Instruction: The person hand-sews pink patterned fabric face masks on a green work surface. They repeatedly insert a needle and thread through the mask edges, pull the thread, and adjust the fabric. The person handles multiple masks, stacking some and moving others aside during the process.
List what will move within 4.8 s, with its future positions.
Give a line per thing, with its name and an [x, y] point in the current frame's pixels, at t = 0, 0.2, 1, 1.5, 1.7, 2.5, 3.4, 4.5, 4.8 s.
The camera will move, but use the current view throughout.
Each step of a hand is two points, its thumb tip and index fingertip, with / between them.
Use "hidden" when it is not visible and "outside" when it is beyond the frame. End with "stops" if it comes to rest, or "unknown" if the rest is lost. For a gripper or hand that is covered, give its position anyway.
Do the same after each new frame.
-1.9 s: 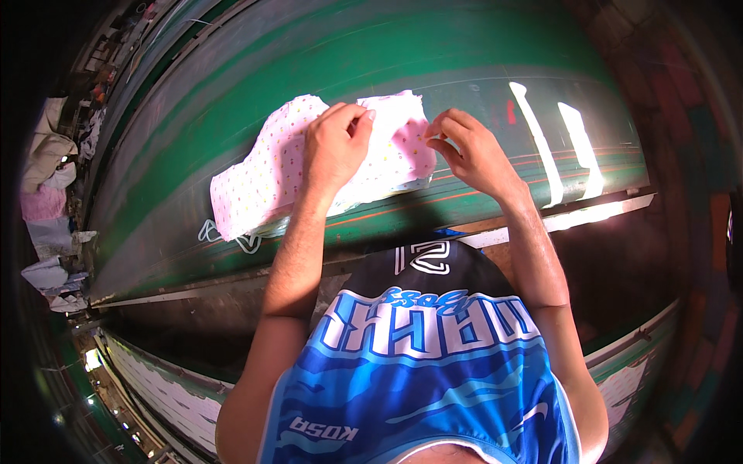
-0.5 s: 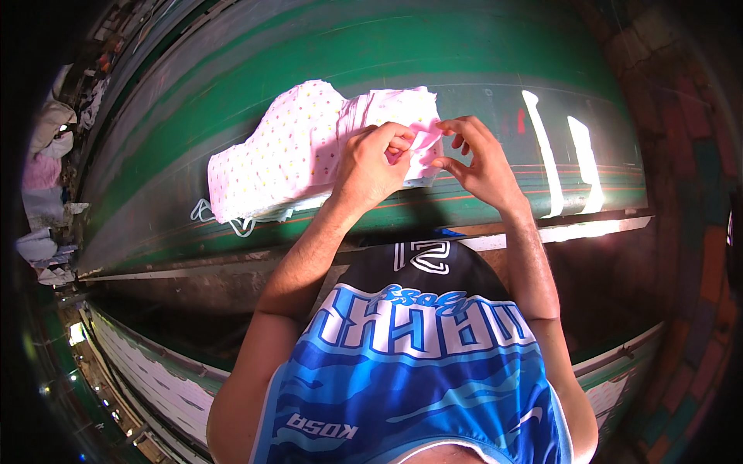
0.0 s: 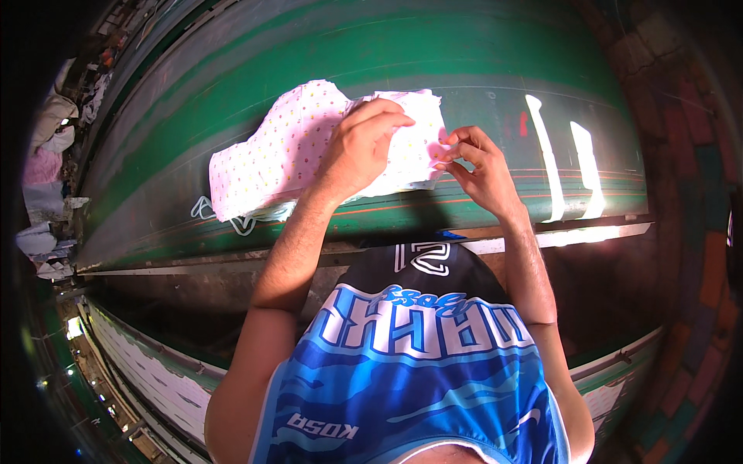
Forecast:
pink patterned fabric piece: [404, 144] [400, 142] [409, 138] [404, 142] [402, 141] [404, 142] [402, 129] [400, 152] [401, 126]
left hand: [392, 127]/[406, 117] [372, 120]/[384, 106] [410, 143]/[411, 127] [380, 122]/[401, 106] [381, 119]/[389, 97] [396, 112]/[398, 105] [426, 149]/[426, 140] [389, 98]/[383, 84] [429, 156]/[433, 132]
right hand: [443, 166]/[444, 156] [446, 162]/[444, 151] [450, 151]/[441, 136] [449, 161]/[448, 154] [449, 154]/[446, 149] [397, 94]/[394, 83] [448, 164]/[451, 145] [438, 171]/[439, 159] [445, 150]/[441, 140]

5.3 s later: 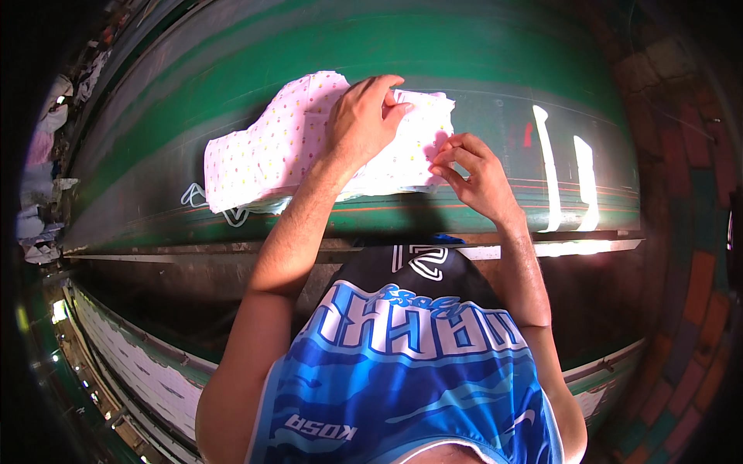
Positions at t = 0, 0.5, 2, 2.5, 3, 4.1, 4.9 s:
pink patterned fabric piece: [409, 145] [404, 129] [402, 124] [404, 145] [400, 128] [394, 143] [386, 129]
left hand: [407, 106]/[398, 82] [418, 167]/[422, 155] [417, 150]/[408, 149] [404, 125]/[398, 94] [428, 153]/[430, 136] [389, 108]/[378, 101] [414, 168]/[409, 158]
right hand: [439, 167]/[439, 161] [442, 160]/[441, 154] [435, 159]/[438, 143] [425, 124]/[425, 112] [430, 164]/[437, 157] [424, 172]/[429, 161] [423, 146]/[421, 137]

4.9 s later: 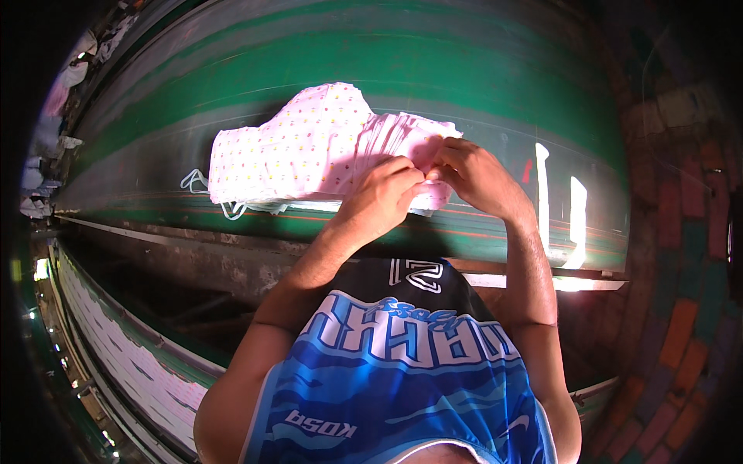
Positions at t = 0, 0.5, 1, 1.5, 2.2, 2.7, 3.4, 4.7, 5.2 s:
pink patterned fabric piece: [404, 151] [410, 155] [413, 163] [409, 165] [411, 164] [398, 164] [419, 168] [413, 152] [419, 161]
left hand: [424, 191]/[421, 181] [425, 186]/[413, 181] [420, 160]/[412, 165] [406, 130]/[396, 127] [405, 133]/[395, 131] [377, 123]/[377, 118] [417, 162]/[430, 156] [425, 183]/[420, 175] [419, 166]/[418, 162]
right hand: [435, 172]/[435, 163] [434, 183]/[441, 168] [447, 180]/[450, 179] [438, 194]/[438, 189] [446, 178]/[450, 171] [418, 125]/[423, 119] [422, 123]/[425, 122] [438, 192]/[445, 174] [436, 179]/[442, 166]

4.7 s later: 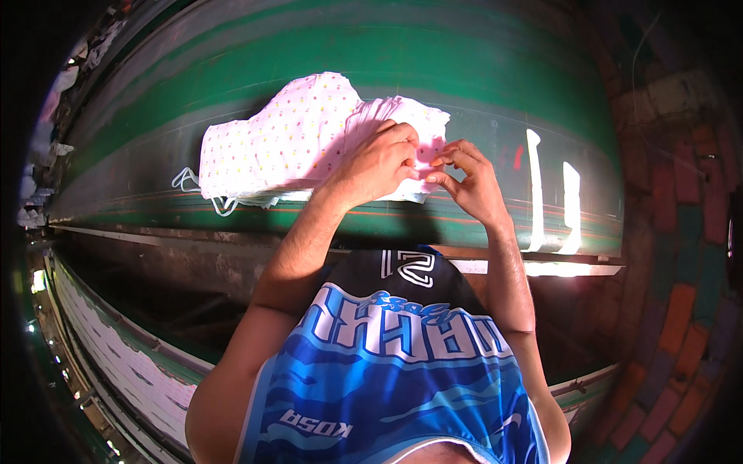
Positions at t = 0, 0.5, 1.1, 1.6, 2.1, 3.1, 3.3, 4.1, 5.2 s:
pink patterned fabric piece: [401, 139] [407, 149] [406, 159] [400, 150] [403, 151] [402, 141] [413, 140] [412, 154] [407, 152]
left hand: [413, 171]/[408, 163] [407, 153]/[406, 150] [410, 144]/[399, 124] [407, 144]/[410, 137] [399, 129]/[409, 121] [416, 161]/[422, 146] [418, 157]/[418, 149] [414, 134]/[408, 131] [401, 127]/[400, 107]
right hand: [427, 179]/[434, 161] [425, 166]/[430, 153] [419, 125]/[414, 115] [427, 131]/[433, 123] [428, 171]/[431, 164] [424, 141]/[427, 140] [427, 137]/[428, 139] [427, 147]/[433, 134] [429, 128]/[427, 116]

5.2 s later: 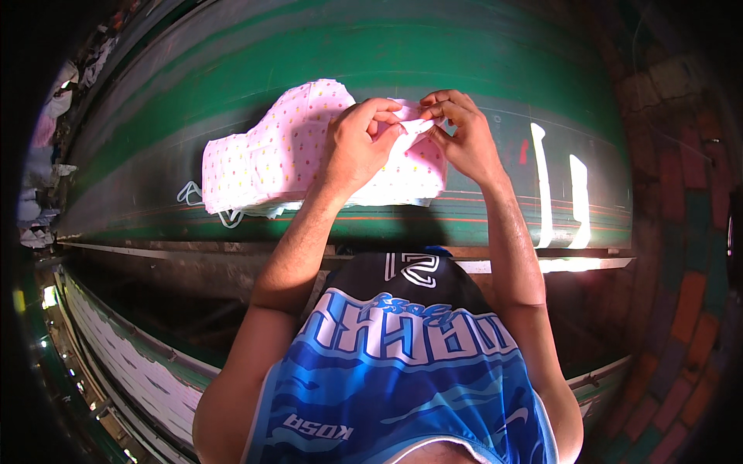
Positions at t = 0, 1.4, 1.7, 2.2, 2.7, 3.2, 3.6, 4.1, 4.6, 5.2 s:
left hand: [399, 128]/[396, 108] [417, 180]/[408, 164] [410, 173]/[410, 167] [416, 175]/[405, 165] [400, 137]/[396, 130] [406, 151]/[413, 143] [411, 185]/[417, 161] [419, 174]/[417, 161] [413, 143]/[408, 124] [395, 104]/[386, 86]
right hand: [427, 128]/[424, 116] [423, 159]/[436, 158] [419, 153]/[434, 155] [425, 161]/[431, 152] [410, 136]/[417, 123] [408, 108]/[413, 96] [428, 189]/[429, 168] [434, 155]/[431, 150] [423, 121]/[418, 115] [424, 140]/[422, 129]

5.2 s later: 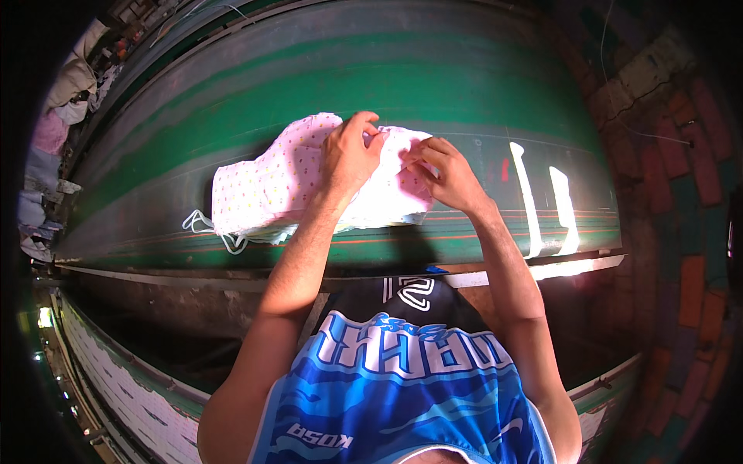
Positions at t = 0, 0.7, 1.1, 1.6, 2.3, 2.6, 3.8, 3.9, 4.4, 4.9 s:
left hand: [386, 135]/[377, 119] [395, 177]/[391, 172] [401, 200]/[396, 189] [404, 180]/[410, 171] [405, 185]/[408, 174] [413, 201]/[413, 187] [405, 177]/[402, 174] [403, 171]/[400, 169] [393, 171]/[399, 165] [414, 196]/[409, 187]
right hand: [414, 167]/[411, 157] [427, 195]/[421, 190] [414, 158]/[410, 148] [418, 153]/[420, 147] [423, 198]/[417, 190] [422, 194]/[421, 188] [417, 175]/[417, 166] [411, 167]/[412, 161] [416, 148]/[419, 137] [424, 194]/[420, 184]

